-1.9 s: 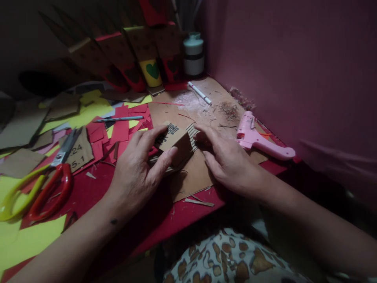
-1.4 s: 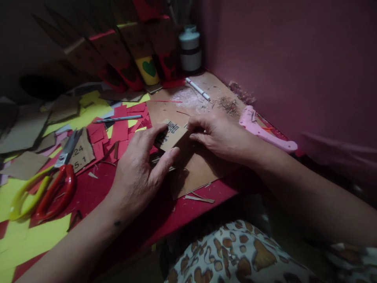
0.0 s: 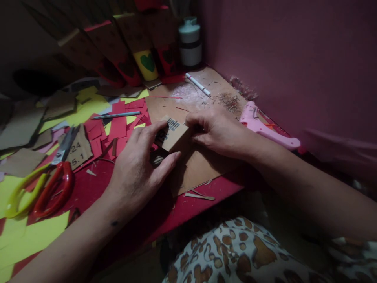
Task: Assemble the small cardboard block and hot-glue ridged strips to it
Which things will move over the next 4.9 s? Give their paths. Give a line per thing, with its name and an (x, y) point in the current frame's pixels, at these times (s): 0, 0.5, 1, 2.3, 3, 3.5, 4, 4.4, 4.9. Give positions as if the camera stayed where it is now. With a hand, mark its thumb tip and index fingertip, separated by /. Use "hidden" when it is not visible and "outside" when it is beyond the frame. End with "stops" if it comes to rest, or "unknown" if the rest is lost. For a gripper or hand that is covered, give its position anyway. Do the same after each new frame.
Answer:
small cardboard block with printed characters and ridged flaps: (175, 137) (173, 137) (175, 137) (174, 135) (176, 138) (160, 140) (161, 146) (161, 146) (172, 140)
left hand: (176, 152)/(170, 125) (174, 158)/(160, 116) (172, 169)/(162, 122) (157, 143)/(162, 137) (157, 149)/(168, 146) (162, 155)/(155, 125) (166, 153)/(160, 131) stops
right hand: (199, 135)/(195, 140) (200, 137)/(191, 141) (198, 135)/(191, 140) (199, 136)/(190, 141) (192, 148)/(169, 122) (166, 160)/(140, 124) (169, 158)/(136, 120) (170, 158)/(147, 125) (195, 136)/(163, 119)

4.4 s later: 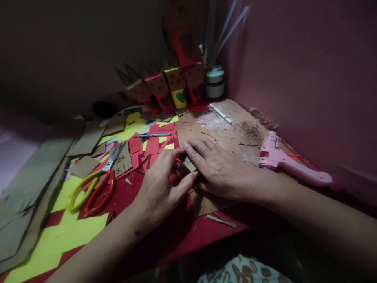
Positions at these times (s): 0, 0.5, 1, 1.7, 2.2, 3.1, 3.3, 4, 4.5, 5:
small cardboard block with printed characters and ridged flaps: (189, 164) (199, 161) (201, 160) (200, 163) (197, 163) (196, 166) stops
left hand: (193, 170)/(189, 152) (193, 171)/(187, 153) (195, 173)/(191, 153) (191, 175)/(193, 153) (189, 174)/(191, 151) (196, 175)/(191, 149) (195, 172)/(191, 150) (197, 176)/(190, 153) (184, 185)/(185, 149) (188, 182)/(184, 159)
right hand: (194, 176)/(180, 146) (220, 159)/(195, 143) (223, 154)/(208, 148) (211, 151)/(205, 141) (207, 176)/(192, 145) (204, 175)/(195, 159) (204, 173)/(192, 152) (198, 170)/(193, 156) (200, 168)/(191, 152) (200, 169)/(191, 151)

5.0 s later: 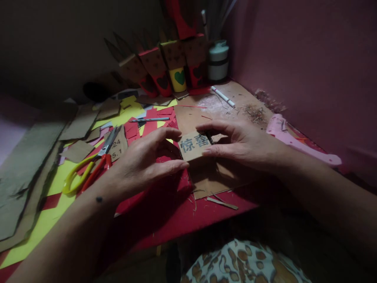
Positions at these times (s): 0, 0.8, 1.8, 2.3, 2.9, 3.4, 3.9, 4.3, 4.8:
left hand: (188, 164)/(184, 141) (185, 162)/(184, 144) (188, 161)/(188, 142) (189, 162)/(189, 142) (186, 162)/(188, 144) (184, 162)/(186, 138) (182, 162)/(187, 138) (189, 165)/(181, 113) (196, 172)/(178, 113)
right hand: (200, 151)/(191, 133) (206, 160)/(190, 131) (208, 160)/(191, 132) (206, 160)/(190, 131) (207, 164)/(192, 132) (202, 165)/(200, 106) (203, 167)/(197, 110) (210, 169)/(200, 114) (218, 168)/(204, 117)

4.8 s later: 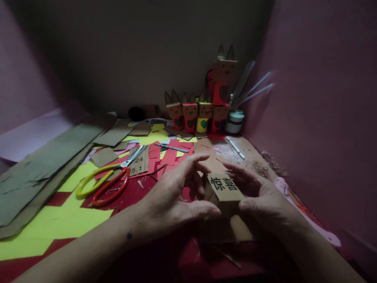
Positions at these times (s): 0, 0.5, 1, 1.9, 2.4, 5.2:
small cardboard block with printed characters and ridged flaps: (223, 192) (225, 194) (224, 196) (209, 186) (207, 190) (205, 191)
pink hot glue gun: (286, 193) (286, 193) (286, 193) (286, 193) (286, 193) (268, 199)
left hand: (219, 211)/(214, 159) (216, 207)/(213, 157) (213, 206)/(220, 164) (212, 198)/(211, 164) (211, 203)/(211, 179) (208, 202)/(208, 164)
right hand: (236, 212)/(228, 166) (242, 206)/(226, 167) (243, 200)/(228, 173) (213, 203)/(213, 168) (215, 208)/(217, 175) (264, 212)/(246, 203)

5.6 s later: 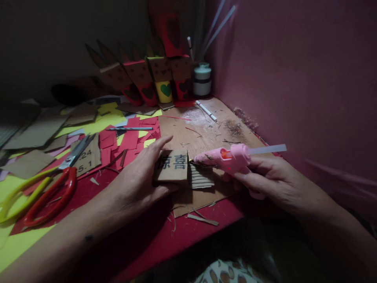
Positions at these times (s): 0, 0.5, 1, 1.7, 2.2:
pink hot glue gun: (232, 159) (234, 158) (235, 160) (242, 160) (246, 161)
right hand: (230, 172)/(222, 179) (235, 177)/(227, 178) (234, 174)/(226, 180) (237, 177)/(233, 178) (239, 172)/(227, 171)

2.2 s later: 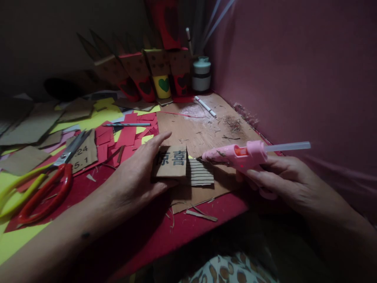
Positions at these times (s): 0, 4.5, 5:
pink hot glue gun: (246, 156) (279, 166) (269, 165)
left hand: (176, 175)/(171, 133) (185, 202)/(204, 172) (185, 203)/(206, 173)
right hand: (238, 168)/(227, 166) (269, 177)/(268, 187) (261, 185)/(257, 180)

